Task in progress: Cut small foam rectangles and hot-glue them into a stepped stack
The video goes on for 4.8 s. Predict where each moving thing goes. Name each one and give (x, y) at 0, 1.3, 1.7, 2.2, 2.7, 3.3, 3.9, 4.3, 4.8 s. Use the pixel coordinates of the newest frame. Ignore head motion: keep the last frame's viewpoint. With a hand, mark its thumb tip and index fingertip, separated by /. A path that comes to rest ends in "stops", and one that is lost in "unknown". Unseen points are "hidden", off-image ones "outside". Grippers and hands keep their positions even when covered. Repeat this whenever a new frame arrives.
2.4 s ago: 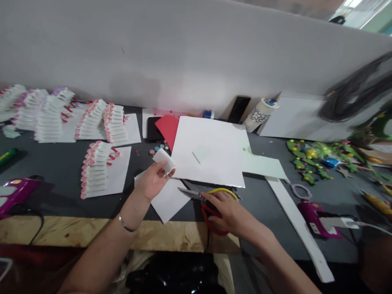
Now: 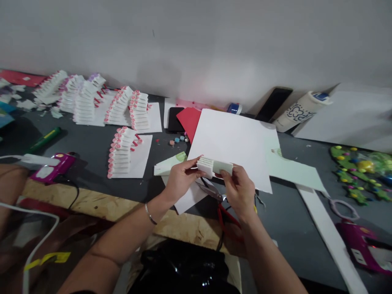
scissors with red and yellow handles: (222, 202) (222, 202) (222, 202) (222, 202) (222, 202) (222, 202) (222, 202) (225, 203) (248, 208)
stack of small white foam rectangles: (205, 167) (209, 168) (208, 168) (215, 166) (214, 170) (207, 164) (192, 152) (193, 154) (190, 158)
pale green foam strip: (223, 167) (226, 167) (224, 168) (231, 167) (221, 170) (226, 165) (204, 144) (207, 148) (203, 150)
left hand: (208, 174)/(204, 157) (211, 180)/(211, 154) (210, 178)/(210, 156) (215, 184)/(206, 149) (212, 177)/(210, 164) (208, 171)/(208, 166) (193, 154)/(191, 155) (196, 161)/(194, 154) (195, 162)/(193, 154)
right hand: (222, 172)/(222, 169) (207, 177)/(219, 166) (207, 177)/(218, 166) (217, 173)/(222, 164) (216, 173)/(213, 167) (212, 175)/(224, 162) (236, 212)/(233, 201) (237, 215)/(229, 201) (253, 216)/(247, 201)

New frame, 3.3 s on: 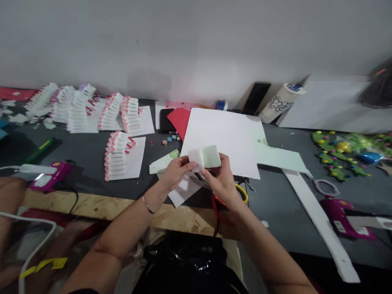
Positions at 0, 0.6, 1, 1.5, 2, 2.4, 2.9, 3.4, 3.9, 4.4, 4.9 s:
scissors with red and yellow handles: (224, 196) (224, 196) (218, 195) (239, 197) (226, 191) (210, 179) (210, 180) (210, 184) (212, 185) (210, 181) (216, 188)
stack of small white foam rectangles: (197, 158) (183, 149) (183, 150) (181, 154) (175, 146) (182, 150) (184, 153) (184, 154) (187, 158) (189, 156) (171, 147)
pale green foam strip: (211, 156) (193, 140) (196, 142) (193, 144) (187, 135) (194, 139) (197, 142) (197, 143) (202, 149) (203, 149) hidden
left hand: (198, 164)/(198, 160) (184, 151)/(183, 152) (186, 156)/(184, 150) (186, 158)/(183, 150) (177, 151)/(177, 146) (182, 154)/(183, 150) (185, 157)/(186, 152) (186, 158)/(187, 154) (189, 160)/(192, 156) (191, 161)/(194, 160) (175, 149)/(172, 150)
right hand: (202, 168)/(213, 156) (230, 201)/(226, 191) (231, 204)/(223, 192) (245, 203)/(239, 190) (220, 193)/(219, 184) (203, 181)/(204, 176) (203, 183)/(204, 175) (203, 182)/(204, 177) (202, 184)/(206, 178) (201, 180)/(203, 178) (214, 193)/(213, 180)

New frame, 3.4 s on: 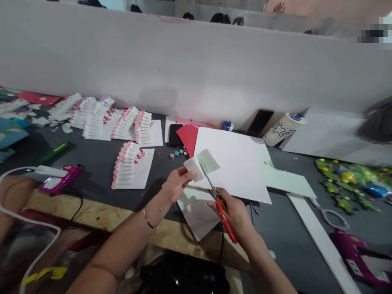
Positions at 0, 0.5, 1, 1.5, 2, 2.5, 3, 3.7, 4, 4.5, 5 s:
scissors with red and yellow handles: (218, 202) (219, 204) (218, 199) (223, 207) stops
stack of small white foam rectangles: (194, 169) (197, 173) (198, 172) (181, 160) (189, 166) (192, 167) (200, 175) (204, 175) (200, 171) (204, 173) (203, 171)
pale green foam strip: (208, 160) (212, 166) (213, 166) hidden hidden hidden hidden hidden hidden hidden hidden
small pale green foam square: hidden hidden hidden (217, 156) (218, 156) (216, 162) (212, 173) (212, 171) (215, 170) (216, 173) (214, 168)
left hand: (196, 173)/(196, 169) (199, 176)/(201, 172) (201, 177)/(202, 175) (185, 163)/(182, 163) (190, 170)/(188, 165) (192, 174)/(191, 167) (203, 182)/(200, 173) (207, 182)/(203, 173) (200, 176)/(198, 168) (204, 179)/(200, 171) (204, 179)/(201, 170)
right hand: (210, 199)/(211, 194) (209, 201)/(212, 195) (208, 197)/(209, 195) (220, 212)/(218, 197) (216, 159)/(219, 153) (221, 161)/(217, 170) (215, 176)/(210, 170) (214, 177)/(208, 172) (219, 173)/(215, 168) (215, 174)/(211, 169) (211, 177)/(210, 168)

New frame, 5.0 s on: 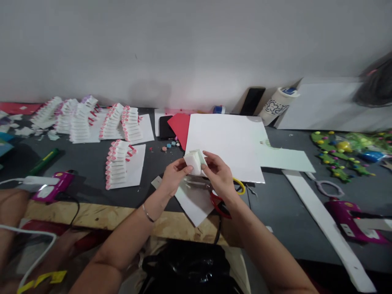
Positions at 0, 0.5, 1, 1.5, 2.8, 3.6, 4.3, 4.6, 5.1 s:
stack of small white foam rectangles: (194, 162) (192, 166) (197, 168) (199, 168) (199, 168) (199, 167) (193, 175) (191, 177) (192, 170)
small pale green foam square: (202, 157) (209, 163) (209, 159) (204, 161) hidden hidden hidden hidden hidden
left hand: (195, 169)/(192, 161) (193, 170)/(192, 162) (199, 176)/(195, 164) (199, 175)/(196, 161) (200, 175)/(197, 164) (196, 176)/(196, 163) (181, 164)/(193, 158) (180, 164)/(192, 162) (180, 167)/(183, 151)
right hand: (202, 166)/(201, 157) (210, 163)/(210, 153) (209, 164)/(205, 160) (208, 164)/(199, 163) (205, 166)/(198, 162) (207, 171)/(204, 157) (195, 181)/(193, 169) (194, 181)/(190, 170) (196, 176)/(197, 165)

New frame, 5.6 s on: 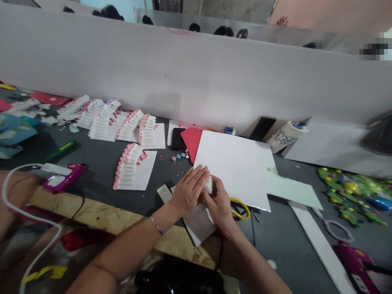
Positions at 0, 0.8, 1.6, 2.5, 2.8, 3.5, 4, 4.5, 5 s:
scissors with red and yellow handles: (233, 212) (233, 212) (233, 212) (233, 212) (233, 212) (229, 209) (220, 203) (216, 201) (215, 202)
stack of small white foam rectangles: (207, 184) (206, 185) (205, 185) (189, 165) (187, 164) (186, 162) (186, 164) (192, 169) (192, 170)
left hand: (204, 190)/(211, 172) (201, 187)/(211, 175) (201, 192)/(207, 176) (188, 170)/(189, 165) (186, 169)/(187, 160) (186, 168)/(183, 158) (186, 172)/(184, 162) (193, 176)/(191, 165) (194, 176)/(194, 168)

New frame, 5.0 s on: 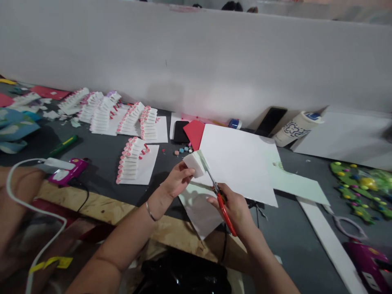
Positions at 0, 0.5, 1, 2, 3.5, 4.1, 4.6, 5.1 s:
scissors with red and yellow handles: (219, 198) (222, 198) (221, 195) (243, 177) (244, 188) (238, 214) (241, 222) (241, 222)
stack of small white foam rectangles: (195, 164) (201, 169) (204, 172) (176, 154) (182, 154) (182, 161) (177, 155) (184, 158)
left hand: (197, 171)/(196, 162) (202, 176)/(203, 167) (207, 179)/(206, 170) (176, 156)/(179, 148) (177, 151)/(185, 148) (183, 159)/(185, 155) (181, 156)/(177, 152) (176, 162)/(179, 156)
right hand: (208, 194)/(212, 190) (211, 194)/(213, 191) (212, 192)/(212, 192) (240, 180)/(243, 172) (242, 193)/(240, 179) (246, 224)/(234, 207) (264, 220)/(259, 206) (294, 191)/(286, 178)

